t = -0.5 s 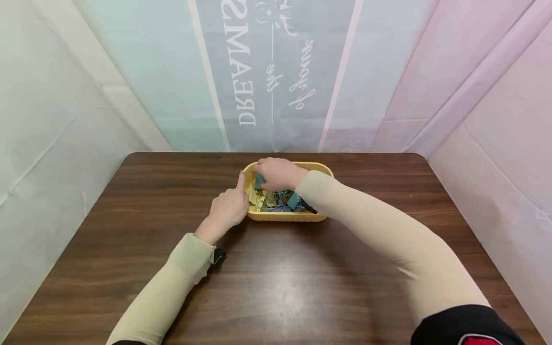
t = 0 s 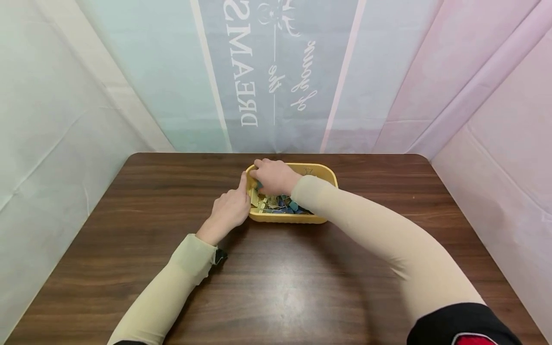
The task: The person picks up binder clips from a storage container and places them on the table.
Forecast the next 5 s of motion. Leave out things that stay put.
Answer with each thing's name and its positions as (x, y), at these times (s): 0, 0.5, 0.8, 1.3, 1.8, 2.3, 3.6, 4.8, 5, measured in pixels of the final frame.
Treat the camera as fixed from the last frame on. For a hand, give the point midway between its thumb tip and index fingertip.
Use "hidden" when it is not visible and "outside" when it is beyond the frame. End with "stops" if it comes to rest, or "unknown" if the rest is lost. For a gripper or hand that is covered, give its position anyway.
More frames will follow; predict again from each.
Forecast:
large teal binder clip: (258, 185) (260, 185) (257, 176) (293, 162) (356, 177) (350, 191) hidden hidden hidden
yellow binder clip: (259, 200) (259, 200) (259, 200) (259, 200) (259, 200) (259, 200) (259, 200) (253, 189) (250, 178)
right hand: (258, 186) (264, 184) (263, 178) (302, 161) (367, 175) (361, 189) (269, 171) (255, 192) (254, 183)

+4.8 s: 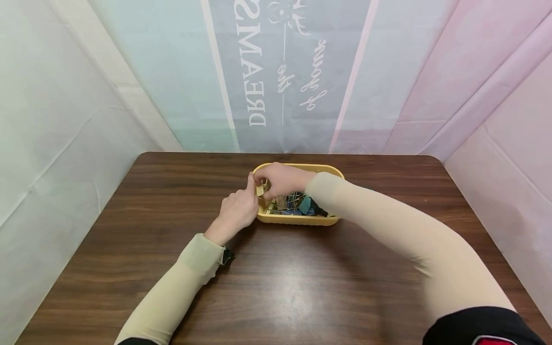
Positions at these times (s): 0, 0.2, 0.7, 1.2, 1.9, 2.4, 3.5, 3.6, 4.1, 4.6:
yellow binder clip: (260, 190) (258, 179) (302, 158) (357, 167) (358, 186) stops
right hand: (262, 193) (262, 183) (306, 161) (362, 170) (362, 183) (349, 161) (269, 186) (267, 188) (273, 194) (269, 186)

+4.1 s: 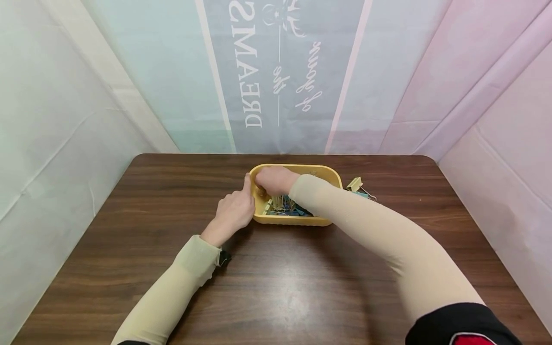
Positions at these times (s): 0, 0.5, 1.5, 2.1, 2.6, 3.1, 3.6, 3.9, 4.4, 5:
small teal binder clip: (262, 184) (261, 183) (361, 181) (363, 188) (370, 197) stops
bunch of yellow binder clips: (269, 207) (269, 207) (269, 207) (269, 207) (269, 207) (269, 207) (267, 205) (267, 206) (275, 201) (312, 180)
right hand: (269, 194) (265, 186) (358, 180) (364, 186) (332, 169) (282, 187) (272, 209) (271, 209) (279, 197) (322, 179)

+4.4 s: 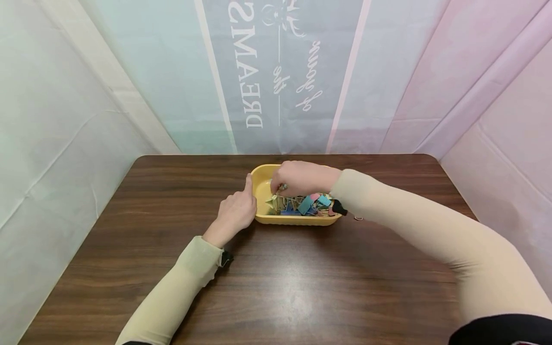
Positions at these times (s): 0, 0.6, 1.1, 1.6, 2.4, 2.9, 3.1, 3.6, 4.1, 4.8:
bunch of yellow binder clips: (276, 201) (312, 180) (370, 182) (384, 196) stops
tiny teal binder clip: hidden (269, 212) (269, 212) (269, 212) (269, 212) (269, 212) (268, 211) (267, 209) (265, 207) (272, 195)
right hand: (280, 197) (323, 178) (382, 181) (393, 189) (326, 179) (281, 212) (281, 213) (275, 214) (271, 211) (276, 197)

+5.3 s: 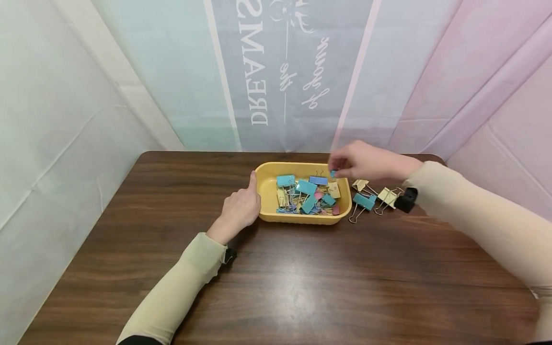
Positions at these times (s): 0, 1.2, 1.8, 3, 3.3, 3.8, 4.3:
tiny teal binder clip: (333, 174) (369, 192) stops
right hand: (338, 176) (372, 181) (313, 174) (284, 203) stops

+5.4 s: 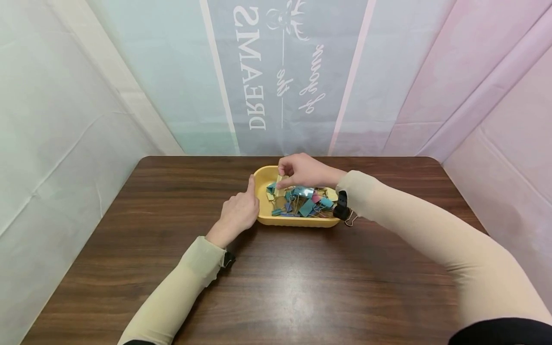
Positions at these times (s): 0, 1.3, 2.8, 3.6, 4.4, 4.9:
yellow binder clip: (279, 185) (364, 186) hidden hidden hidden hidden
small teal binder clip: (277, 212) (277, 212) (277, 212) hidden hidden (280, 196)
right hand: (284, 183) (369, 178) (316, 191) (281, 214) (281, 211) (284, 202)

